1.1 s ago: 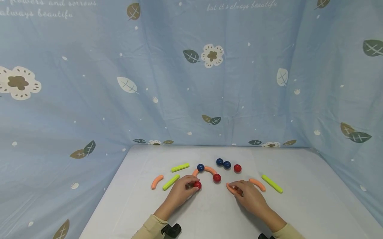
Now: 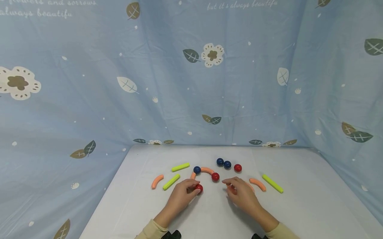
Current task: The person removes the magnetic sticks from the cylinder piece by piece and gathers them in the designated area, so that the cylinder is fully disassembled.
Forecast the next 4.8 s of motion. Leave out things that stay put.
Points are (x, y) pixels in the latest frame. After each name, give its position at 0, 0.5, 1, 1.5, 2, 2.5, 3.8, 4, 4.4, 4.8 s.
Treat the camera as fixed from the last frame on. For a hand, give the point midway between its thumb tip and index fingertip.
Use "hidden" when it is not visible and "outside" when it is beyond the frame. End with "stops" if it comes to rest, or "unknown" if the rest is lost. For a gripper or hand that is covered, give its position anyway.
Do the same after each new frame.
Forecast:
red magnetic ball: (199, 189) (200, 190) (200, 190) (200, 190) (200, 190) (200, 190) (230, 172) stops
left hand: (199, 189) (195, 183) (193, 174) stops
right hand: (224, 188) (214, 192) (205, 193) (199, 192) (198, 192) (198, 194) (229, 175) stops

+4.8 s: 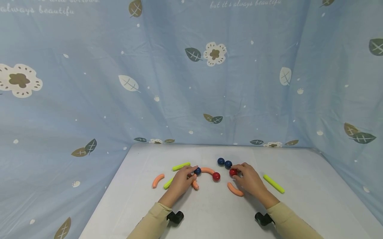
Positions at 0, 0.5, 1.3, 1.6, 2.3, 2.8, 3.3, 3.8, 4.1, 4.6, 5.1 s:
red magnetic ball: (216, 177) (216, 177) (214, 177) (213, 177) (213, 177) (213, 176) (215, 176) (218, 169) (216, 163) stops
blue magnetic ball: (197, 171) (196, 173) (194, 180) stops
curved orange magnetic stick: (195, 184) (195, 185) (197, 193) stops
left hand: (196, 173) (195, 175) (193, 182) (194, 180) (198, 180) stops
right hand: (232, 175) (230, 177) (221, 184) (218, 184) (212, 179) (212, 179) (213, 179) (215, 172) (213, 165) stops

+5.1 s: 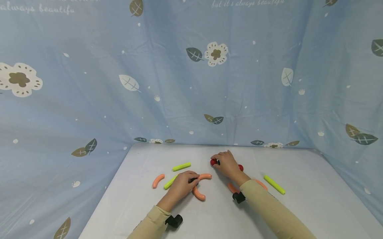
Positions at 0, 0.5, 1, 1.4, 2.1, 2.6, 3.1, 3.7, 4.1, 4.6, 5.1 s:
blue magnetic ball: (193, 180) (193, 180) (193, 180) (193, 179) (195, 181) (198, 183) stops
curved orange magnetic stick: (205, 176) (205, 176) (205, 176) (205, 177) (205, 177) (209, 185) (211, 189) (211, 189) (213, 189) (222, 190) (235, 198)
curved orange magnetic stick: (198, 195) (198, 195) (198, 195) (197, 195) (197, 195) (192, 197) stops
right hand: (212, 164) (212, 165) (213, 167) (215, 170) (214, 178) (212, 183) (209, 190) (208, 191) (210, 191) (219, 193) (231, 200)

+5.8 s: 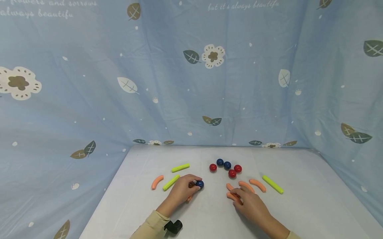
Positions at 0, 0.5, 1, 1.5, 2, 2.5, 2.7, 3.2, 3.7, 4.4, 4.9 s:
blue magnetic ball: (200, 185) (202, 185) (203, 187) (203, 188) (203, 188) (204, 188) (204, 189) (205, 189) (207, 187) (217, 176) (218, 177)
curved orange magnetic stick: (190, 197) (192, 196) (193, 194) (192, 193) (192, 193) (194, 191) stops
left hand: (200, 186) (201, 186) (200, 185) (193, 188) (191, 189) (191, 190) (192, 193) stops
right hand: (231, 201) (225, 195) (217, 194) (211, 192) (201, 190) (201, 192) (202, 192) (202, 193) (204, 190) (215, 178) (215, 179)

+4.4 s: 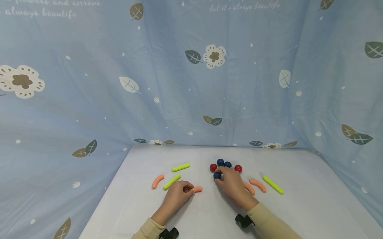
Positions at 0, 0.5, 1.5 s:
curved orange magnetic stick: (195, 190) (195, 190) (191, 180)
left hand: (194, 193) (194, 193) (191, 182)
right hand: (215, 178) (216, 179) (209, 188)

